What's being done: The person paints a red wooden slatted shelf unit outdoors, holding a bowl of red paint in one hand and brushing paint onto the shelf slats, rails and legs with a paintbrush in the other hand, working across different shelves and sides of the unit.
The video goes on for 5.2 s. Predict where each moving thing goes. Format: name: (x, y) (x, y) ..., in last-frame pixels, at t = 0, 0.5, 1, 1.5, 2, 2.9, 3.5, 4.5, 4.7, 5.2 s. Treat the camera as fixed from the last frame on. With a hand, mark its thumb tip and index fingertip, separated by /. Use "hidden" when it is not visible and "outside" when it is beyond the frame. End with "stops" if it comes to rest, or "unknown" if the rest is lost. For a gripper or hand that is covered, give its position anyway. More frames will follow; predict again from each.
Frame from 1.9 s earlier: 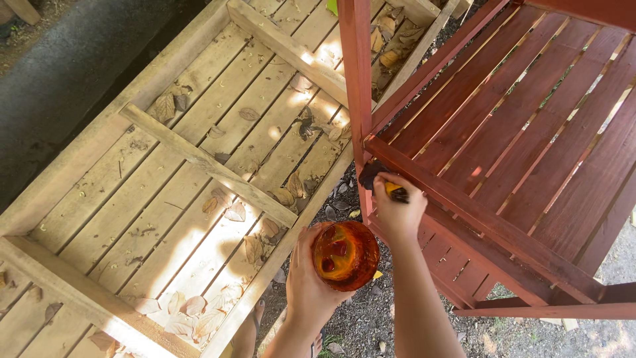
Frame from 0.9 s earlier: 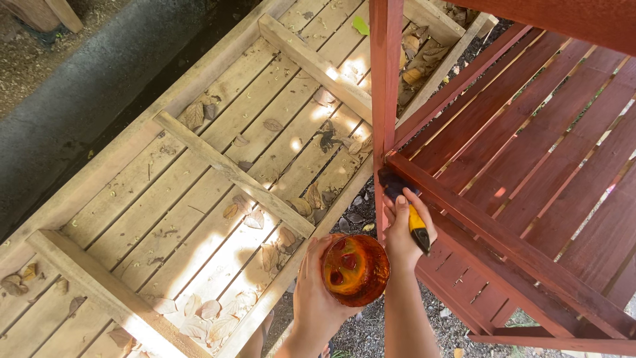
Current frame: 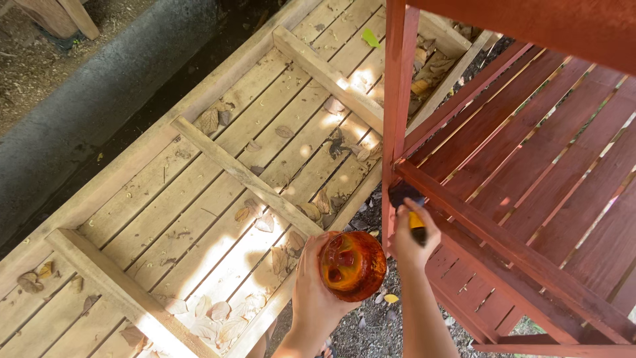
round plastic paint bowl: (352, 266) (349, 269) (355, 267) (352, 265) (363, 263) (384, 278) (381, 275) (431, 312) (443, 315) (451, 326)
paintbrush with yellow and black handle: (412, 213) (407, 210) (410, 216) (409, 208) (405, 225) (457, 251) (438, 230) (491, 275) outside (543, 322)
left hand: (371, 289)/(327, 238) (363, 296)/(324, 240) (371, 292)/(329, 238) (368, 290)/(326, 236) (383, 289)/(337, 235) (404, 302)/(360, 248) (395, 304)/(355, 246) (439, 346)/(410, 280) (453, 350)/(423, 283) (460, 357)/(429, 290)
right hand: (399, 206)/(401, 197) (399, 208)/(400, 202) (401, 210)/(400, 206) (401, 202)/(402, 195) (393, 222)/(392, 216) (451, 242)/(460, 239) (435, 213)/(440, 212) (487, 262)/(488, 259) (559, 345)/(564, 337) (539, 309)/(536, 299)

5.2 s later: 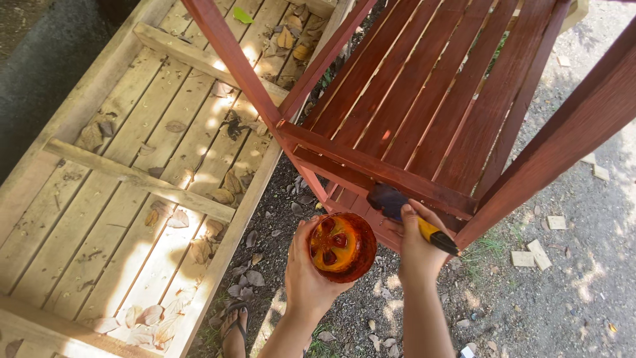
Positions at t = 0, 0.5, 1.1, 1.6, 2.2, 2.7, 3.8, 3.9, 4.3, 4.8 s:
round plastic paint bowl: (342, 247) (342, 253) (330, 247) (341, 259) (355, 250) (357, 232) (385, 239) (380, 236) (360, 238) (364, 241)
paintbrush with yellow and black handle: (414, 219) (352, 261) (400, 292) (412, 311) (411, 297) (405, 258) (462, 289) (472, 287) (426, 254) (471, 273)
left hand: (357, 271)/(314, 222) (353, 268)/(321, 229) (346, 264)/(303, 226) (359, 278)/(318, 232) (362, 275)/(340, 229) (365, 252)/(347, 216) (389, 262)/(371, 217) (384, 260)/(364, 215) (367, 262)/(346, 219) (369, 264)/(354, 217)
right hand: (407, 208)/(409, 202) (341, 258)/(350, 248) (389, 294)/(390, 267) (408, 312)/(407, 291) (398, 292)/(421, 277) (393, 251)/(412, 241) (451, 279)/(473, 274) (462, 278)/(484, 273) (415, 248)/(429, 238) (458, 265)/(480, 258)

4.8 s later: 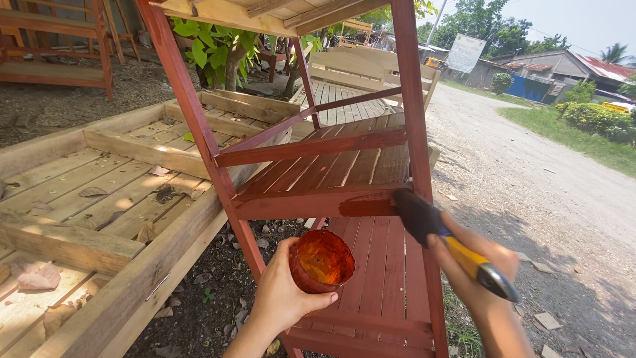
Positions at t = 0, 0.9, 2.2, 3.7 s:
round plastic paint bowl: (321, 262) (281, 255) (246, 257) (239, 264)
paintbrush with yellow and black handle: (450, 243) (462, 234) (331, 225) (267, 221)
left hand: (336, 295)/(301, 236) (295, 287)/(260, 230) (259, 286)/(224, 241) (254, 291)/(224, 249)
right hand: (432, 240)/(445, 216) (448, 226)/(459, 213) (321, 222)/(334, 201) (259, 220)/(267, 201)

